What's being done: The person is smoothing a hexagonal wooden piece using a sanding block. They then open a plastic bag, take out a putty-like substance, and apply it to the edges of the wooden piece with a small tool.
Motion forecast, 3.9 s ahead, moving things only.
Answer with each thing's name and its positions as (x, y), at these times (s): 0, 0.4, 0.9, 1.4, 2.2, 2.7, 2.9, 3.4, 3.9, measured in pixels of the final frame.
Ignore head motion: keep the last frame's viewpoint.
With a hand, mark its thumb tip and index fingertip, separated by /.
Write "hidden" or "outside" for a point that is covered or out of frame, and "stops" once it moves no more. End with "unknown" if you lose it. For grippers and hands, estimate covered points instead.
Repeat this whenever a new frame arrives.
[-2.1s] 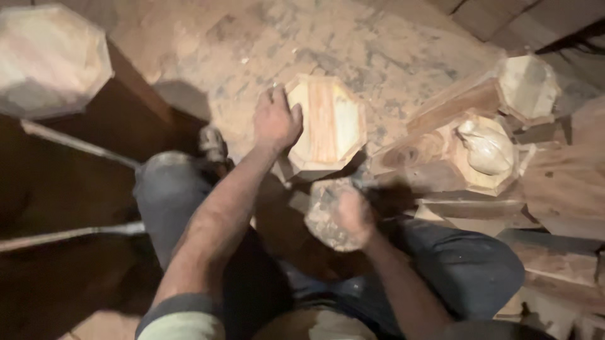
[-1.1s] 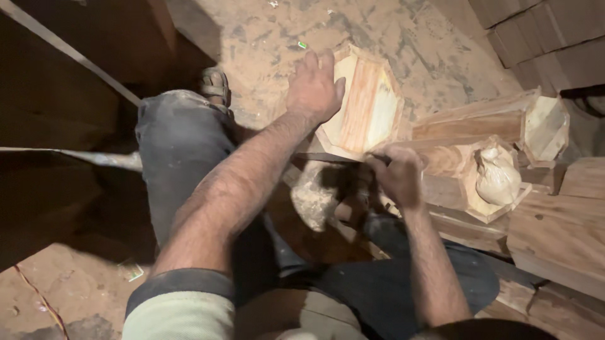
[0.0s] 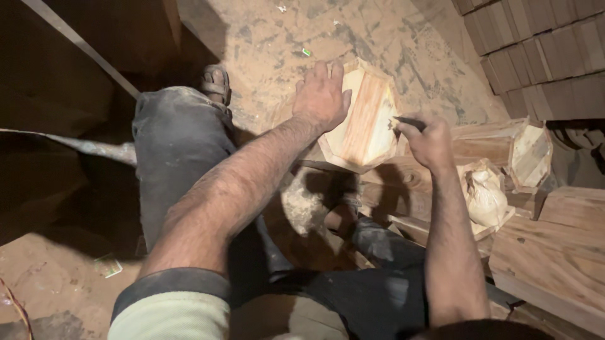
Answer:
octagonal wooden column with pink-striped top: (359, 115) (361, 117) (355, 119) (359, 103) (334, 117) (348, 119) stops
small dark flat scraper: (409, 123) (393, 140) (427, 152) (420, 144) (407, 132) (398, 163) (391, 168) (414, 159) (379, 172)
left hand: (348, 95)/(336, 62) (348, 97)/(336, 65) (342, 97)/(331, 70) (347, 85)/(333, 73) (307, 109)/(295, 91) (327, 83)/(314, 70) (329, 78)/(319, 68) (325, 246)/(352, 206) (338, 158)/(338, 153)
right hand: (401, 125)/(403, 119) (386, 142)/(386, 138) (420, 157)/(419, 152) (363, 44)/(363, 50) (405, 135)/(398, 131) (393, 167)/(391, 160) (385, 170)/(384, 165) (408, 160)/(409, 151) (373, 171)/(374, 165)

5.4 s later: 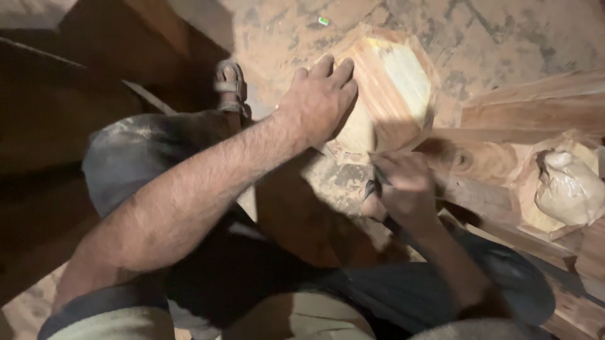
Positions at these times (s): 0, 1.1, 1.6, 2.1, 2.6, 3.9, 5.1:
small dark flat scraper: (379, 174) hidden (387, 172) (384, 166) (354, 175) hidden hidden
left hand: (331, 114)/(343, 84) (334, 114)/(348, 82) (338, 109)/(346, 83) (334, 115)/(344, 85) (327, 134)/(344, 86) (323, 110)/(342, 84) (343, 104)/(363, 78)
right hand: (375, 172)/(372, 159) (372, 187)/(366, 168) (398, 176)/(384, 154) (387, 170)/(376, 155) (366, 181)/(353, 162) (386, 181)/(371, 167) (392, 180)/(383, 164)

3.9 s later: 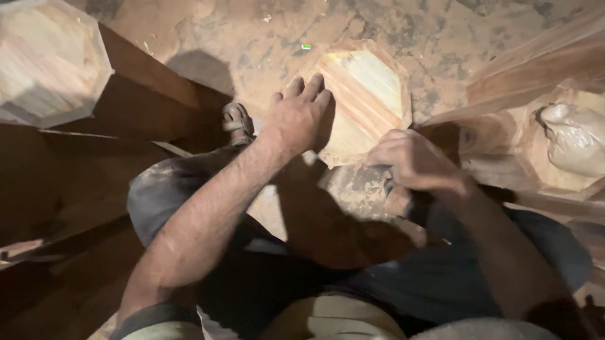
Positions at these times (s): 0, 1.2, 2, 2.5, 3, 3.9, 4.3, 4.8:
left hand: (313, 120)/(324, 93) (331, 111)/(343, 84) (312, 122)/(336, 88) (336, 106)/(342, 80) (333, 107)/(342, 83) (332, 107)/(343, 81) (334, 103)/(344, 78) (339, 107)/(340, 87)
right hand: (386, 170)/(369, 159) (390, 166)/(377, 154) (375, 183)/(372, 163) (408, 142)/(404, 131) (412, 146)/(404, 138) (388, 161)/(382, 151) (411, 136)/(408, 129) (406, 142)/(409, 138)

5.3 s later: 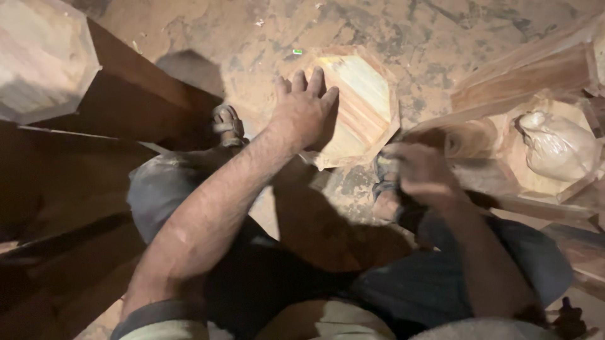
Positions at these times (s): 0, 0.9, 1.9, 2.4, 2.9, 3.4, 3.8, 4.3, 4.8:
small dark flat scraper: (389, 163) (393, 134) (454, 125) (442, 145) (393, 174) (364, 154) (366, 160) (398, 138) (362, 156)
left hand: (320, 113)/(333, 88) (295, 83)/(287, 57) (346, 267)/(353, 245) (334, 257)/(347, 236) (326, 208)/(333, 202) (313, 123)/(314, 109) (311, 124)/(316, 106) (313, 147)/(320, 104) (322, 160)/(329, 99)
right hand: (397, 164)/(385, 150) (392, 127)/(388, 123) (456, 123)/(448, 108) (448, 144)/(443, 136) (393, 171)/(388, 167) (367, 172)/(357, 158) (367, 195)/(364, 170) (400, 145)/(396, 137) (372, 157)/(364, 155)

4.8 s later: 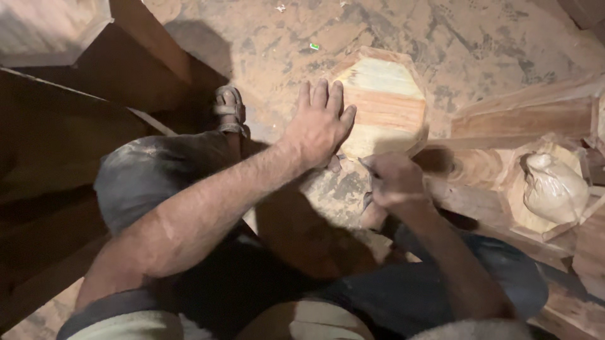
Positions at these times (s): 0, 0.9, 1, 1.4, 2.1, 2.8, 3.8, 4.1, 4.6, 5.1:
small dark flat scraper: (369, 167) (379, 178) (384, 172) (370, 174) (378, 186) (595, 184) (585, 195) (570, 188) (566, 185) (572, 184)
plastic bag of beige putty: (555, 190) (555, 190) (555, 190) (555, 190) (555, 190) (555, 190) (525, 196) (519, 191) (524, 196) (538, 198)
left hand: (329, 164)/(348, 105) (331, 167)/(349, 104) (332, 165)/(350, 103) (334, 166)/(349, 104) (336, 139)/(353, 101) (416, 192)/(423, 164) (481, 165)/(484, 143) (480, 166)/(484, 145) (479, 175)/(489, 143) (497, 182)/(489, 162)
right hand: (379, 170)/(371, 167) (393, 189)/(376, 169) (397, 176)/(380, 158) (383, 186)/(367, 165) (389, 189)/(374, 172) (565, 170)/(574, 162) (551, 175)/(554, 164) (535, 173)/(537, 167) (538, 174)/(561, 153) (559, 171)/(560, 165)

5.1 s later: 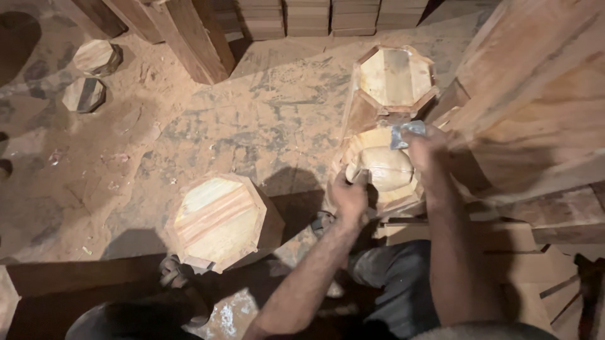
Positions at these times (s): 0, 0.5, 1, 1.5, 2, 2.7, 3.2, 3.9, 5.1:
small dark flat scraper: (407, 135) (410, 143) (404, 152) (395, 163) stops
plastic bag of beige putty: (382, 168) (378, 162) (307, 190) (207, 214) (179, 224) (195, 227) (195, 226) (202, 229) (205, 229)
left hand: (370, 172)/(359, 163) (378, 158)/(356, 148) (294, 182)/(292, 162) (247, 213)/(211, 185) (219, 205)/(216, 193) (242, 208)/(225, 203) (223, 204)/(213, 180) (241, 227)/(229, 196) (236, 218)/(225, 201)
right hand: (402, 130)/(403, 125) (408, 133)/(401, 126) (371, 149)/(384, 126) (254, 217)/(240, 176) (232, 215)/(213, 174) (243, 211)/(226, 191) (230, 224)/(226, 184) (240, 242)/(225, 189) (238, 217)/(230, 200)

